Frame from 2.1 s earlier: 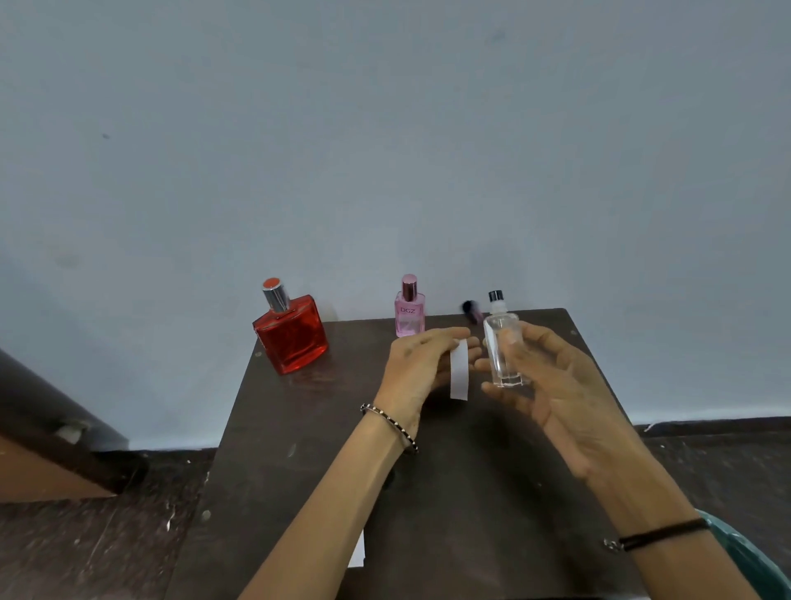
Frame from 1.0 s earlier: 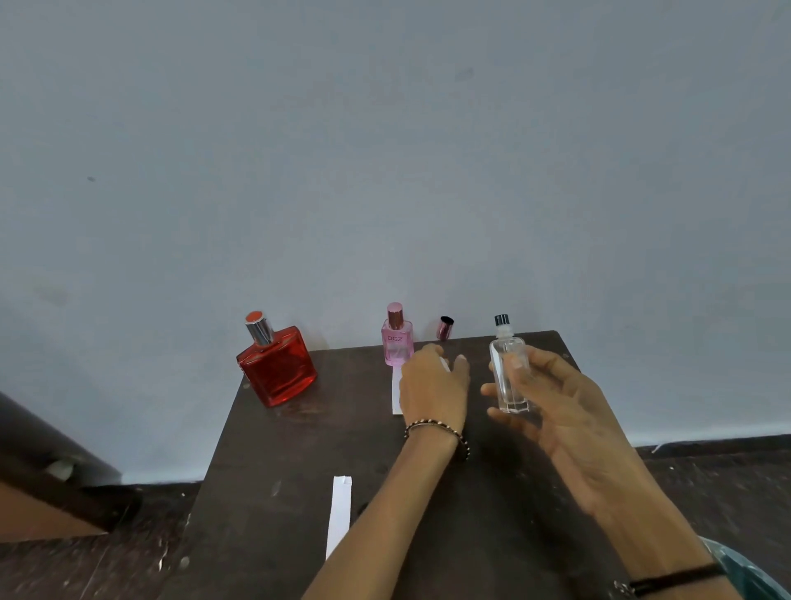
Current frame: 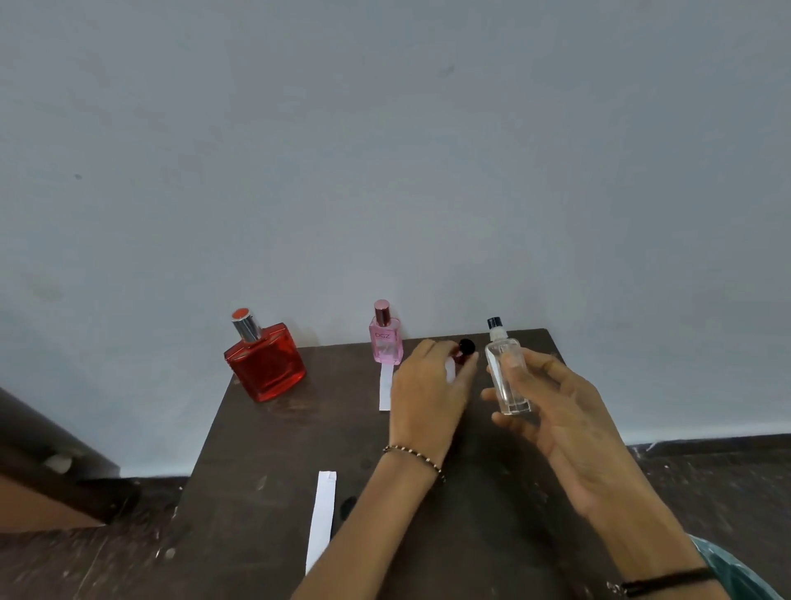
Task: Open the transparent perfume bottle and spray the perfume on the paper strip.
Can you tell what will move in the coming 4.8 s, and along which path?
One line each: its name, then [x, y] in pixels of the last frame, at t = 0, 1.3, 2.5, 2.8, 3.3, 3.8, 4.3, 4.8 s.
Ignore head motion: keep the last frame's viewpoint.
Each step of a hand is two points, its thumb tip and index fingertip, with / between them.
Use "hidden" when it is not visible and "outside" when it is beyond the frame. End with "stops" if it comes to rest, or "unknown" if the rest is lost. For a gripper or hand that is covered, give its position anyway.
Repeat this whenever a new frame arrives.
clear glass perfume bottle: [508, 375] [469, 419] [466, 371] [466, 374] [460, 373] [465, 373] [440, 350] [414, 333]
metallic pink bottle cap: [463, 351] hidden [460, 324] [458, 327] [451, 326] [457, 326] [441, 315] [409, 305]
white paper strip: [450, 369] hidden [418, 380] [429, 378] [438, 382] [436, 375] stops
left hand: [470, 354]/[459, 348] [405, 376]/[419, 378] [410, 374]/[417, 354] [428, 362]/[426, 356] [425, 362]/[425, 361] [416, 415]/[433, 389] [437, 410]/[439, 393] [434, 408]/[441, 388]
right hand: [508, 365]/[500, 351] [456, 401]/[456, 386] [458, 373]/[468, 341] [458, 374]/[468, 343] [456, 372]/[463, 343] [460, 374]/[468, 344] [433, 350]/[455, 323] [407, 333]/[423, 310]

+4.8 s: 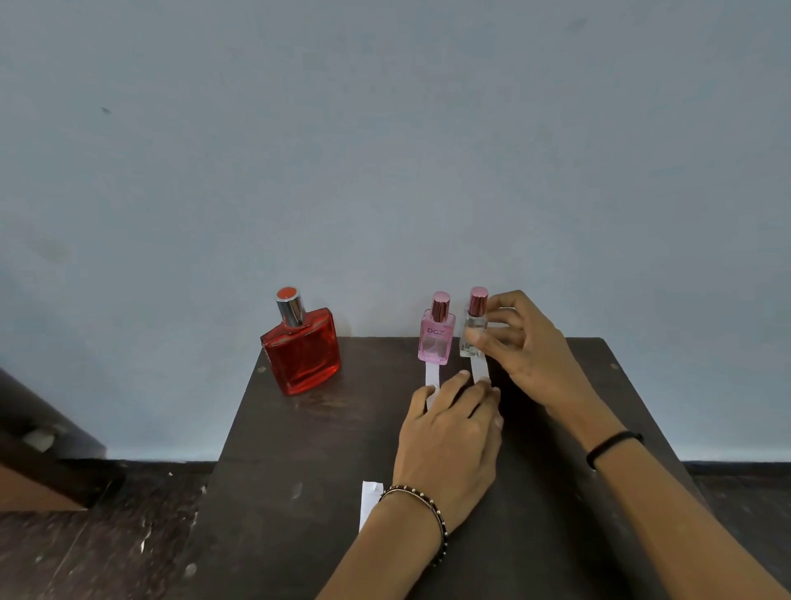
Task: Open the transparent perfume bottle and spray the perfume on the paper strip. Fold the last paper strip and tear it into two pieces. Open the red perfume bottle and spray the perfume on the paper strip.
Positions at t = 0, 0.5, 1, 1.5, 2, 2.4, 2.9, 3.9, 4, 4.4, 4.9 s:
white paper strip: [370, 501] [370, 501] [370, 501] [370, 501] [393, 510] [404, 478] [421, 455] [375, 438] [363, 441] [339, 438] [331, 440]
left hand: [493, 418]/[496, 395] [495, 420]/[496, 389] [459, 434]/[469, 402] [319, 527]/[355, 476] [345, 512]/[372, 467] [381, 519]/[374, 470] [375, 513]/[374, 505] [335, 438]/[356, 452] [336, 448]/[348, 452] [291, 435]/[264, 426] [268, 422]/[276, 407]
right hand: [464, 331]/[480, 307] [477, 343]/[492, 309] [495, 414]/[526, 357] outside/[334, 535] [376, 556]/[358, 507] [381, 512]/[384, 498] [417, 464]/[422, 459] [352, 469]/[353, 454] [340, 482]/[339, 464] [329, 492]/[320, 477] [255, 403]/[340, 324]

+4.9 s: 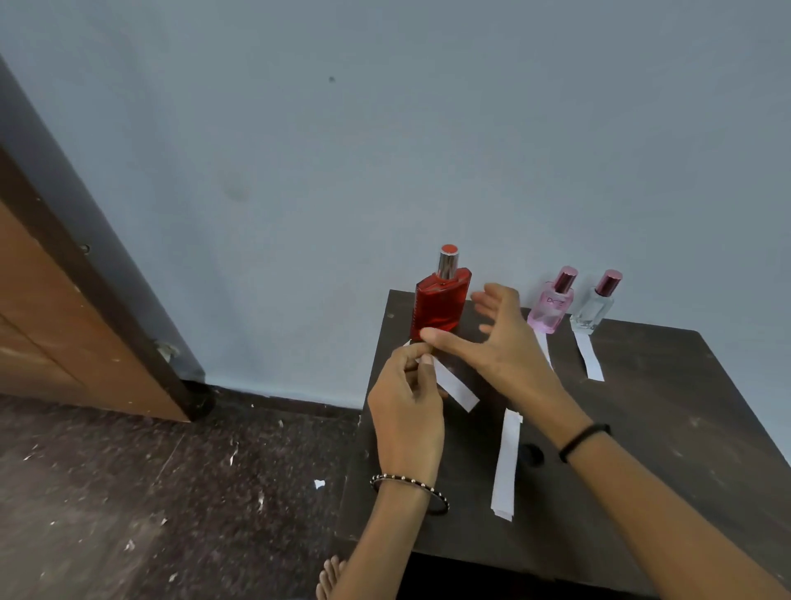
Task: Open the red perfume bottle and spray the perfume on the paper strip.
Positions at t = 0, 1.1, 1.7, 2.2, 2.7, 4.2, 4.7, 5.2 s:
red perfume bottle: [440, 304] [569, 424] [526, 415] [537, 405] [567, 396] [540, 428] [600, 431] [624, 425]
silver and red bottle cap: [447, 261] [535, 336] [501, 372] [515, 364] [450, 343] [491, 373] [487, 365] [472, 360]
white paper strip: [450, 381] [501, 354] [542, 368] [554, 354] [474, 377] [510, 395] [512, 390] [504, 386]
left hand: [427, 351]/[435, 340] [488, 336]/[509, 344] [498, 330]/[520, 378] [515, 321]/[538, 365] [437, 302]/[470, 333] [490, 335]/[506, 365] [485, 327]/[505, 349] [464, 323]/[489, 347]
right hand: [424, 333]/[479, 282] [561, 395]/[489, 390] [499, 431]/[489, 366] [503, 428]/[524, 352] [531, 417]/[555, 349] [503, 452]/[513, 360] [554, 443]/[576, 376] unknown

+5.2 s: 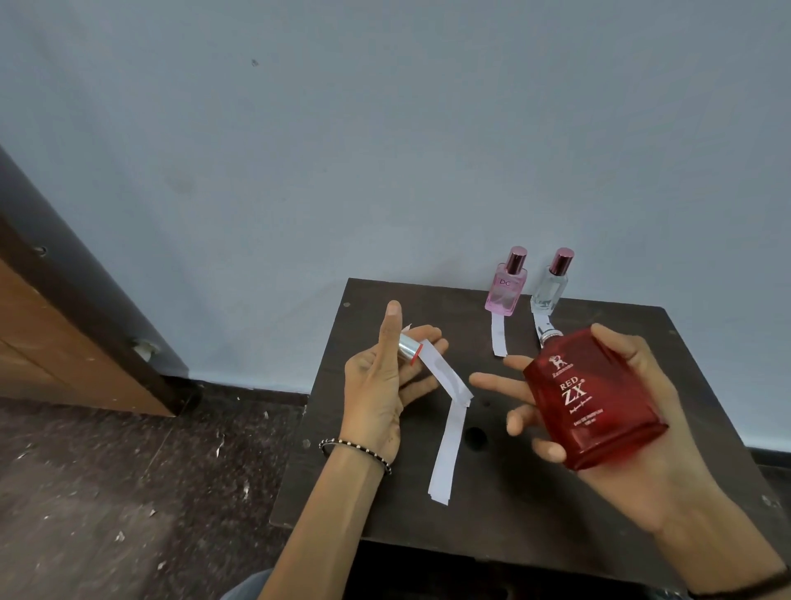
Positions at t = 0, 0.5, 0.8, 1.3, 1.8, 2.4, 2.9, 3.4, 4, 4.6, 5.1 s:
red perfume bottle: [553, 407] [577, 400] [514, 419] [486, 412] [605, 379] [655, 389] [655, 379] [695, 370] [736, 352] stops
silver and red bottle cap: [410, 346] [406, 345] [406, 344] [424, 351] [548, 312] [599, 318] [608, 304] [664, 292] [718, 272] [722, 271] [726, 269]
white paper strip: [442, 371] [440, 370] [435, 366] [428, 338] [543, 389] [570, 396] [583, 389] [594, 366] [604, 345] stops
left hand: [400, 310]/[432, 332] [394, 307]/[423, 332] [390, 303]/[426, 332] [420, 310]/[459, 348] [546, 280]/[554, 326] [593, 288]/[579, 313] [607, 276]/[597, 302] [649, 239]/[669, 306] [598, 316]/[612, 305] [605, 305]/[602, 305] [582, 326]/[598, 315]

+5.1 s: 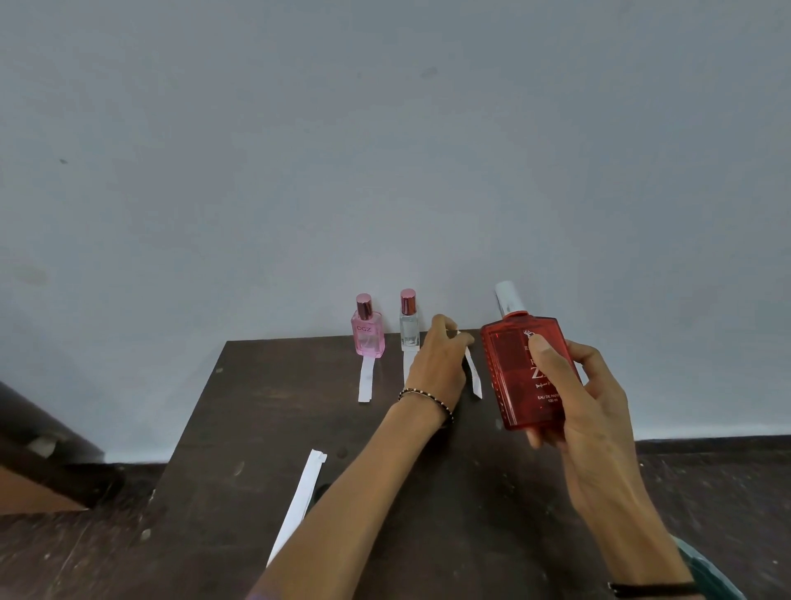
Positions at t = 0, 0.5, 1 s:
red perfume bottle: [531, 371] [535, 370] [518, 347]
right hand: [543, 348]/[545, 335] [549, 348]/[548, 336] [528, 331]/[536, 324]

